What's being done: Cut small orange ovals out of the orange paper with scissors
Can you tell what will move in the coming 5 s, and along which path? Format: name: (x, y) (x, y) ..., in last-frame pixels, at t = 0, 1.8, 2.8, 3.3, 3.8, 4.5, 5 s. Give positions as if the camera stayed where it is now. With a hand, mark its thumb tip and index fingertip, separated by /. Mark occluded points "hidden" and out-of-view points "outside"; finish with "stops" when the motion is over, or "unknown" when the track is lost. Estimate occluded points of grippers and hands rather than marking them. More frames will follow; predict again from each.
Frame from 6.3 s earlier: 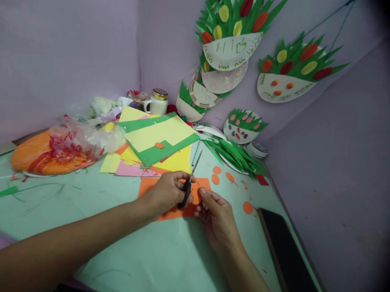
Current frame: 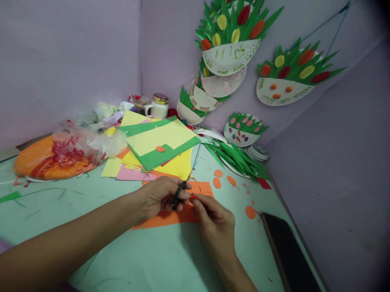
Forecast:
black-handled scissors: hidden (187, 182) (191, 185) (194, 190) (191, 187) (185, 183) (189, 186)
small orange paper oval: (190, 199) (194, 201) (196, 202) (217, 192) (203, 199) (190, 203) (189, 206)
right hand: (195, 201)/(191, 198) (197, 195)/(198, 197) (199, 196)/(199, 201) (220, 187)/(221, 191) (208, 196)/(206, 197) (210, 203)/(207, 196) (190, 204)/(192, 209)

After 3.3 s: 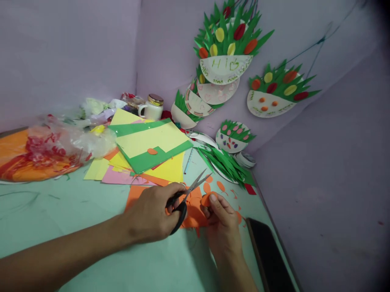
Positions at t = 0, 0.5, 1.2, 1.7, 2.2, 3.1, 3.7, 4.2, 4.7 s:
black-handled scissors: (185, 197) (182, 194) (176, 189) (180, 192) (182, 193) (181, 193) (191, 210) stops
small orange paper oval: (207, 200) (193, 206) (180, 211) (179, 213) (193, 205) (189, 207) (215, 197) stops
right hand: (211, 195)/(211, 199) (198, 203)/(197, 204) (200, 211)/(197, 203) (180, 211)/(182, 216) (195, 203)/(193, 207) (190, 204)/(189, 211) (215, 197)/(213, 200) (212, 198)/(209, 199) (211, 198)/(209, 198)

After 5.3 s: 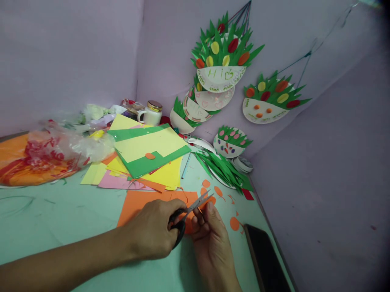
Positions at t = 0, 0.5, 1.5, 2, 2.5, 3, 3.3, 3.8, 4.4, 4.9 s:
black-handled scissors: (188, 213) (181, 202) (187, 213) (186, 212) (176, 193) (178, 198) (177, 198) (183, 207) (185, 212) (186, 212)
small orange paper oval: (208, 202) (207, 203) (206, 204) (206, 204) (185, 214) (185, 214) (187, 214) (203, 206) stops
left hand: (176, 226)/(186, 219) (181, 215)/(186, 203) (175, 226)/(181, 225) (173, 227)/(179, 228) (180, 210)/(182, 194) (178, 215)/(182, 198) (185, 216)/(183, 196) (177, 218)/(181, 215) (173, 225)/(180, 226) (171, 225)/(177, 228)
right hand: (207, 201)/(204, 201) (206, 203)/(206, 204) (205, 203)/(204, 204) (205, 203)/(204, 204) (183, 210)/(182, 218) (182, 212)/(180, 215) (182, 213)/(178, 213) (203, 204)/(202, 205) stops

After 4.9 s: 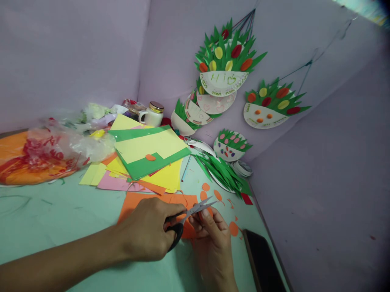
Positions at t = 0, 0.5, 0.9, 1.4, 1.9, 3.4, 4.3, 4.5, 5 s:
black-handled scissors: (186, 217) (176, 201) (169, 205) (172, 205) (170, 192) (181, 202) (187, 218) stops
small orange paper oval: (205, 212) (200, 214) (178, 217) (178, 215) (186, 207) (187, 221) (208, 213) stops
left hand: (171, 229)/(176, 233) (182, 213)/(184, 208) (178, 213)/(179, 207) (176, 218)/(180, 203) (180, 206)/(177, 185) (186, 225)/(185, 199) (177, 231)/(182, 233) (175, 232)/(183, 234) (172, 230)/(178, 235)
right hand: (204, 209)/(204, 209) (198, 210)/(196, 212) (185, 226)/(176, 221) (185, 226)/(177, 218) (189, 219)/(190, 212) (184, 218)/(185, 222) (210, 210)/(209, 210) stops

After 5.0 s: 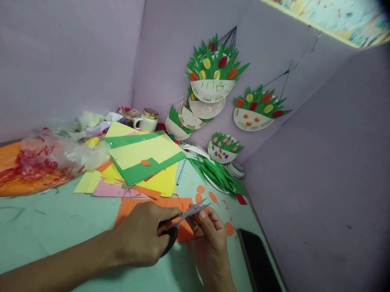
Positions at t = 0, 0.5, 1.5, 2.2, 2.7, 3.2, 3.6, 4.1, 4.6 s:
black-handled scissors: (181, 219) (179, 218) (174, 205) (173, 201) (179, 217) (180, 218) (179, 218) (178, 217) (176, 217)
small orange paper oval: (200, 214) (201, 212) (182, 226) (185, 219) (206, 210) stops
left hand: (167, 232)/(174, 236) (163, 230)/(168, 236) (173, 222)/(179, 207) (178, 217)/(176, 198) (167, 229)/(175, 225) (166, 231)/(179, 229) (165, 231)/(180, 228) (161, 230)/(168, 234) (158, 229)/(162, 234)
right hand: (202, 212)/(202, 211) (200, 209)/(199, 208) (174, 224)/(177, 230) (180, 217)/(180, 223) (202, 207)/(201, 214) (200, 208)/(198, 210) (199, 209)/(197, 211) (198, 209)/(195, 209) (197, 209)/(194, 209)

